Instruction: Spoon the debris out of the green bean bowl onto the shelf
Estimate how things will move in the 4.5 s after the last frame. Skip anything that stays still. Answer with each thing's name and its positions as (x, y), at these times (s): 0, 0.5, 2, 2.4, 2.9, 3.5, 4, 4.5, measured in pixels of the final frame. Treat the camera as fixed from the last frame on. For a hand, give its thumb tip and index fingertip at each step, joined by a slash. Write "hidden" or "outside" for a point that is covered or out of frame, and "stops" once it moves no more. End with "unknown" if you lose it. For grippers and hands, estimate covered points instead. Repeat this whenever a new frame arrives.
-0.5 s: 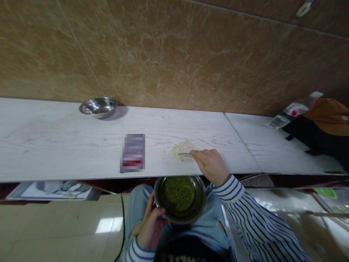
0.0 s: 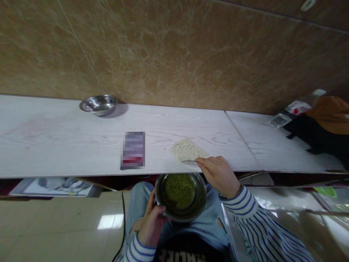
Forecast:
metal spoon: (193, 162) (204, 156) (201, 165) (203, 162) (200, 166) (197, 167) (201, 166) (201, 165)
right hand: (199, 164)/(195, 161) (210, 159)/(206, 155) (207, 166)/(202, 162) (208, 165)/(204, 160) (206, 167)/(201, 163) (203, 169)/(198, 165) (207, 167)/(201, 163) (208, 167)/(202, 162)

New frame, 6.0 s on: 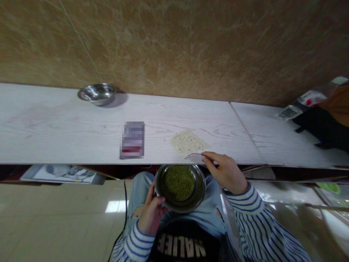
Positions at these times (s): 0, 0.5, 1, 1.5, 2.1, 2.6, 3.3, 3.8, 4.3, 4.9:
metal spoon: (199, 156) (199, 156) (198, 150) (197, 153) (191, 154) (199, 146) (191, 148) (194, 151) (196, 154) (194, 155)
right hand: (205, 159)/(200, 155) (205, 158)/(200, 154) (203, 152)/(199, 148) (204, 155)/(199, 151) (196, 154)/(191, 152) (204, 147)/(199, 144) (196, 148)/(191, 146) (199, 152)/(194, 149) (201, 155)/(196, 152) (199, 155)/(195, 153)

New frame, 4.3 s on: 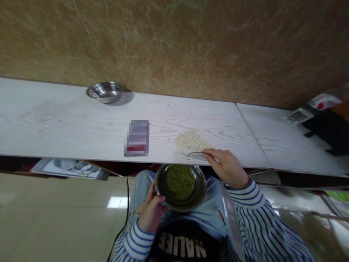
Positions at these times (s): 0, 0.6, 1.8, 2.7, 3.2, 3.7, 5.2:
metal spoon: (200, 154) (198, 155) (197, 154) (194, 155) (194, 149) (199, 145) (200, 153)
right hand: (205, 156)/(200, 153) (203, 156)/(199, 154) (201, 154)/(196, 152) (199, 154)/(194, 152) (199, 149)/(194, 147) (204, 147)/(200, 143) (204, 154)/(200, 152)

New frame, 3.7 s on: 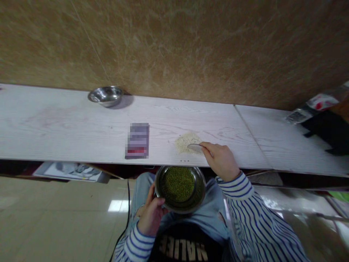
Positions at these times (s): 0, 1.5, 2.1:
metal spoon: (198, 147) (199, 155) (203, 150)
right hand: (203, 149)/(199, 145) (203, 156)/(199, 153) (208, 151)/(203, 148)

